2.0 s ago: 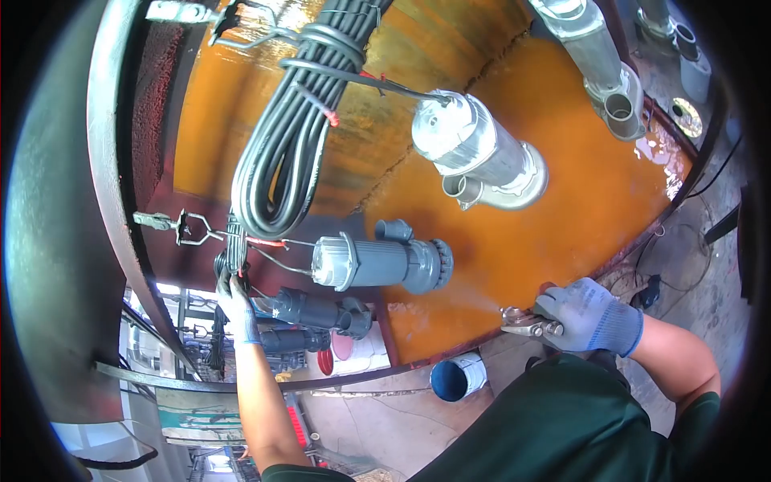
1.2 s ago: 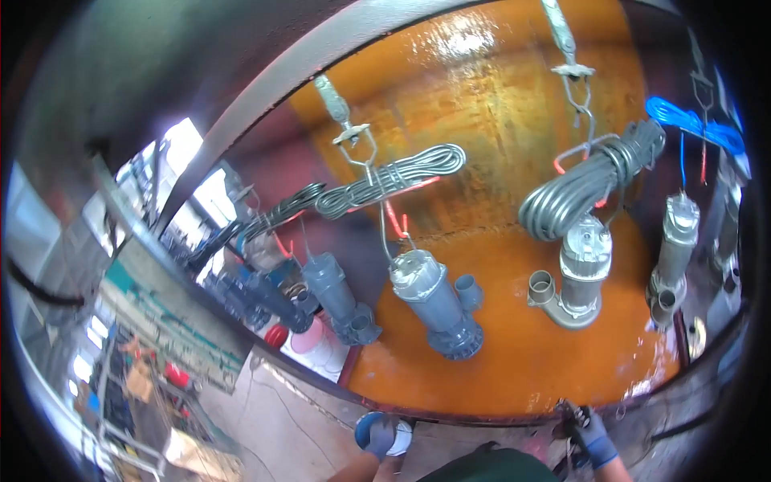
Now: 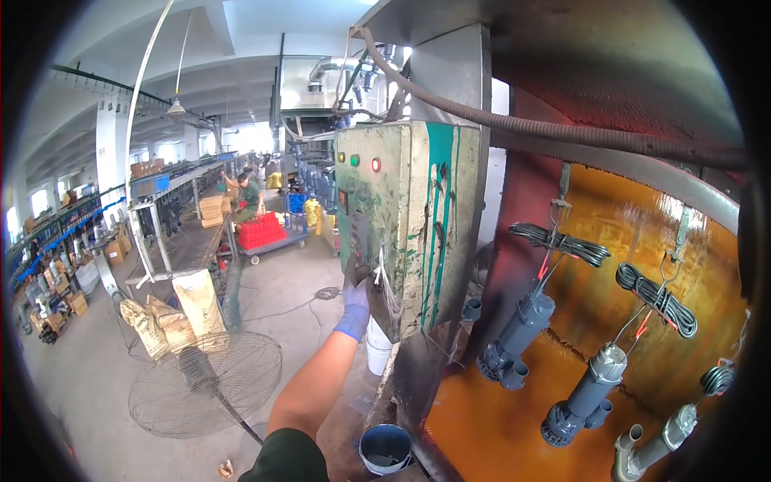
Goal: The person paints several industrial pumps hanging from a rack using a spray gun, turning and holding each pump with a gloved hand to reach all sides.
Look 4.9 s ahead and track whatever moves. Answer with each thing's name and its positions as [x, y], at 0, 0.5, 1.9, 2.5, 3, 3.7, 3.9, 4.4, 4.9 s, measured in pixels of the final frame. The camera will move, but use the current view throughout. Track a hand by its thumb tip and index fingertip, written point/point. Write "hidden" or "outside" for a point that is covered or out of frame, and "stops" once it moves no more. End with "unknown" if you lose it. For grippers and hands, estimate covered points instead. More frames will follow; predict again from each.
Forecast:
metal spray gun: hidden outside [667, 447] [665, 440] [681, 431] [666, 453] [683, 440] [662, 462] [676, 447]
gray painted pump with coiled cable: [585, 395] [585, 395] [586, 392] [600, 390] [616, 385] [602, 392] [597, 392] [611, 392] [620, 393]
left hand: [367, 283]/[351, 256] [345, 277]/[339, 259] [683, 330]/[685, 319] [668, 336]/[678, 326] [638, 315]/[642, 310] [606, 274]/[608, 274] [602, 269]/[603, 267] [627, 292]/[633, 263] [660, 344]/[672, 328]
right hand: outside outside [660, 458]/[661, 447] [658, 453]/[658, 444] [674, 439]/[677, 427] [661, 463]/[663, 459] unknown

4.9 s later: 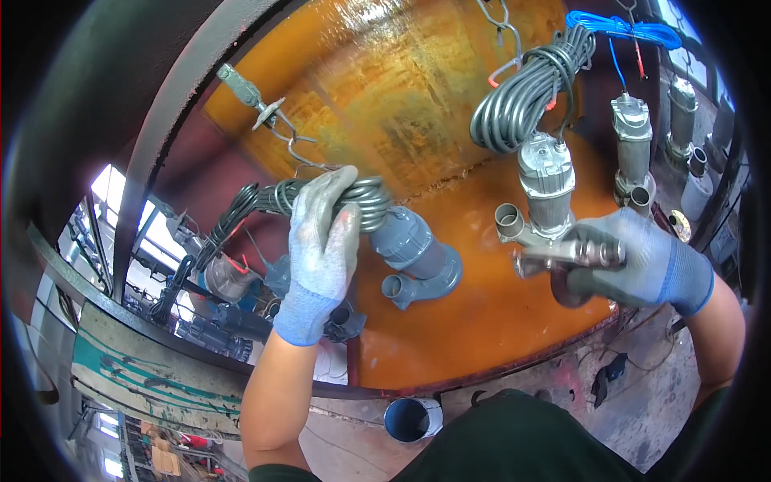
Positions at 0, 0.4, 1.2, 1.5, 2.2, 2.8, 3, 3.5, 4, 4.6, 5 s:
metal spray gun: [566, 257] [565, 221] [508, 208] [478, 221] [456, 305] [509, 367] [546, 339] [572, 313] [534, 200] [464, 205] [438, 248]
gray painted pump with coiled cable: [416, 255] [412, 259] [410, 262] [408, 260] [390, 269] [392, 270] [391, 264] [412, 262] [414, 270] [406, 266] [411, 263]
left hand: [350, 214]/[348, 174] [298, 247]/[292, 216] [270, 243]/[261, 224] [277, 242]/[267, 222] [284, 249]/[295, 211] [329, 239]/[319, 199] [309, 240]/[300, 206] [259, 217]/[263, 205] [289, 178]/[283, 168] [292, 173]/[288, 162] [295, 172]/[289, 160]
right hand: [575, 286]/[574, 269] [573, 252]/[559, 233] [516, 220]/[515, 200] [490, 255]/[497, 235] [468, 344]/[482, 318] [518, 391]/[535, 367] [547, 363]/[556, 346] [578, 337]/[585, 321] [536, 231]/[559, 216] [465, 256]/[483, 219] [438, 280]/[467, 256]

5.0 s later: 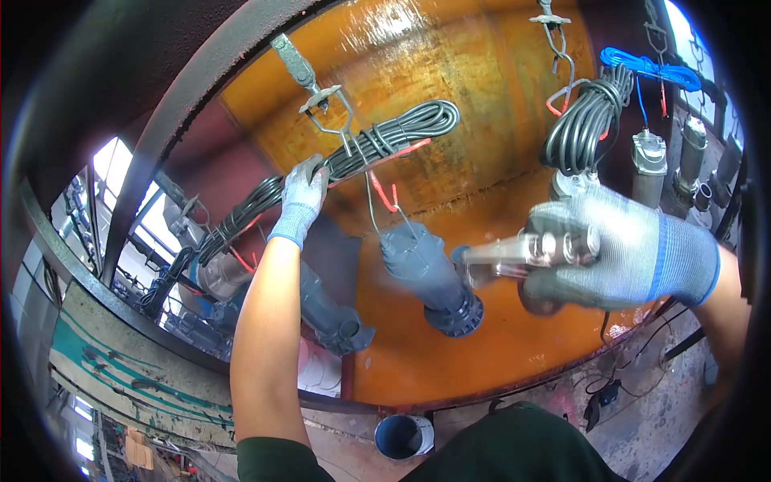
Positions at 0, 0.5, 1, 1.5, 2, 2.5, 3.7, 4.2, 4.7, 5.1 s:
metal spray gun: [528, 257] [590, 291] [580, 206] [542, 223] [556, 311] [567, 326] [575, 302] [549, 360] [593, 333] [542, 398]
left hand: [324, 170]/[317, 157] [324, 168]/[309, 154] [348, 331]/[360, 321] [405, 449]/[406, 446] [406, 412]/[404, 408] [379, 233]/[367, 192] [412, 447]/[413, 448] [312, 316]/[300, 305] [270, 233]/[270, 212] [292, 281]/[291, 251]
right hand: [532, 288]/[550, 267] [600, 315]/[593, 311] [588, 242]/[571, 218] [553, 248]/[558, 238] [568, 330]/[568, 307] [574, 346]/[568, 329] [568, 327]/[567, 292] [549, 383]/[546, 366] [592, 358]/[593, 339] [547, 414]/[543, 385]

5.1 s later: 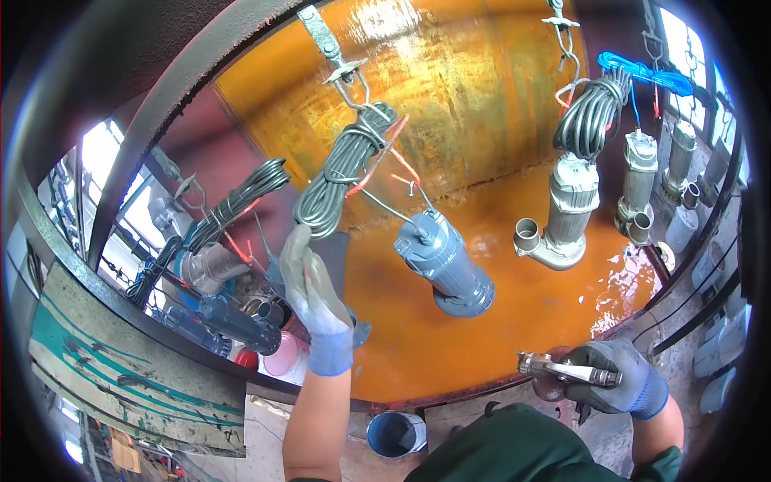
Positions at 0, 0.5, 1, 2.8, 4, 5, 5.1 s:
metal spray gun: [566, 371] [590, 357] [614, 306] [600, 394] [605, 401] [641, 305] [645, 291]
left hand: [302, 261]/[299, 230] [372, 314]/[373, 270] [273, 246]/[244, 217] [440, 422]/[439, 422] [552, 286]/[547, 251] [557, 207]/[556, 178] [552, 203]/[550, 177]
right hand: [571, 387]/[567, 358] [592, 377]/[590, 357] [603, 345]/[609, 328] [603, 415]/[608, 412] [601, 408]/[605, 401] [644, 310]/[646, 307] [646, 297]/[649, 297]

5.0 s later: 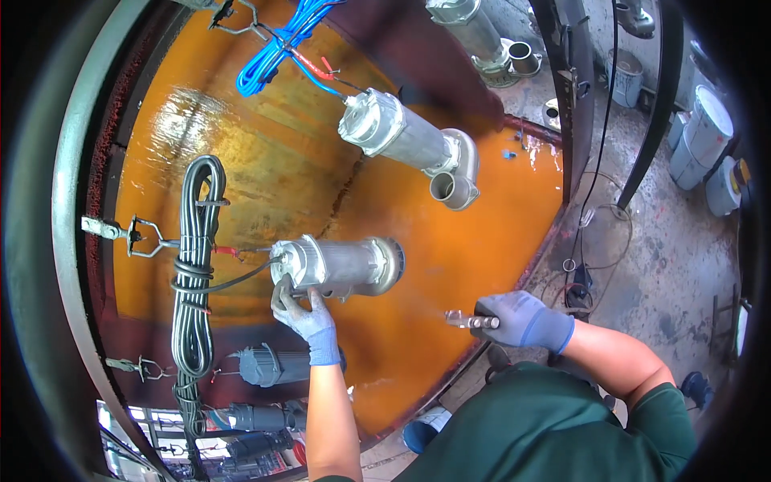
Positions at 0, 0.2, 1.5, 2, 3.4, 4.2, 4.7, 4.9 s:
metal spray gun: [471, 321] [475, 295] [472, 305] [476, 319] [486, 294] [518, 314] [535, 315] [539, 309]
silver pump with coiled dark cable: [337, 266] [337, 264] [342, 267] [337, 285] [333, 271] [349, 267] [368, 263] [361, 262]
left hand: [312, 291]/[286, 278] [308, 290]/[284, 279] [263, 262]/[268, 252] [252, 271]/[264, 265] [242, 285]/[260, 272] [277, 251]/[285, 239] [325, 255]/[307, 232] [325, 264]/[309, 236]
right hand: [477, 326]/[486, 312] [476, 305]/[489, 294] [475, 322]/[487, 310] [476, 332]/[478, 324] [484, 308]/[491, 300] [519, 315]/[508, 306] [539, 324]/[534, 323] [540, 320]/[536, 318]

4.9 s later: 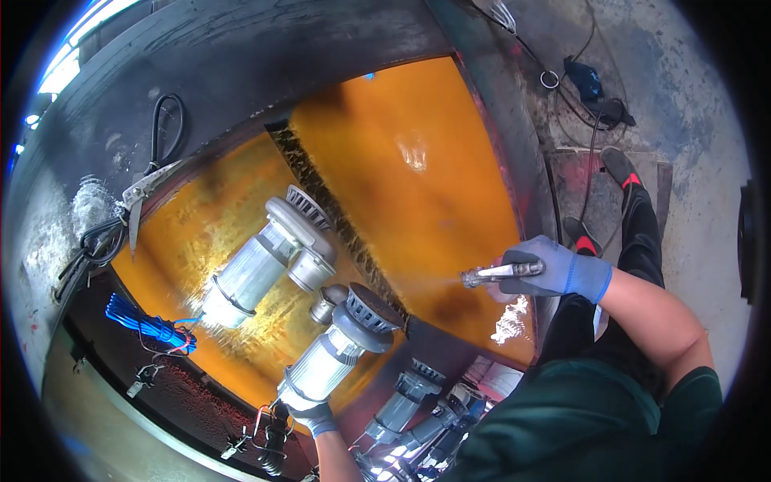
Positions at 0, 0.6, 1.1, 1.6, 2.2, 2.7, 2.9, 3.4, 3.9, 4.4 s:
metal spray gun: [500, 275] [464, 275] [478, 292] [467, 328] [381, 374] [420, 374] [409, 356] [433, 347] [429, 344] [420, 333]
silver pump with coiled dark cable: [336, 347] [338, 351] [335, 352] [341, 346] [348, 342] [349, 333] [344, 336] [356, 355] [353, 359] [343, 339]
left hand: [316, 374]/[293, 370] [322, 378]/[297, 372] [316, 373]/[297, 370] [294, 391]/[293, 372] [309, 383]/[302, 371] [306, 378]/[307, 367] [295, 373]/[298, 362] [303, 402]/[309, 380] [309, 389]/[307, 377] [304, 394]/[309, 376]
right hand: [503, 298]/[508, 281] [465, 292]/[481, 294] [476, 304]/[490, 301] [473, 336]/[487, 317] [391, 390]/[394, 373] [426, 382]/[431, 365] [418, 370]/[423, 356] [438, 362]/[446, 347] [432, 353]/[442, 337] [424, 349]/[436, 332]

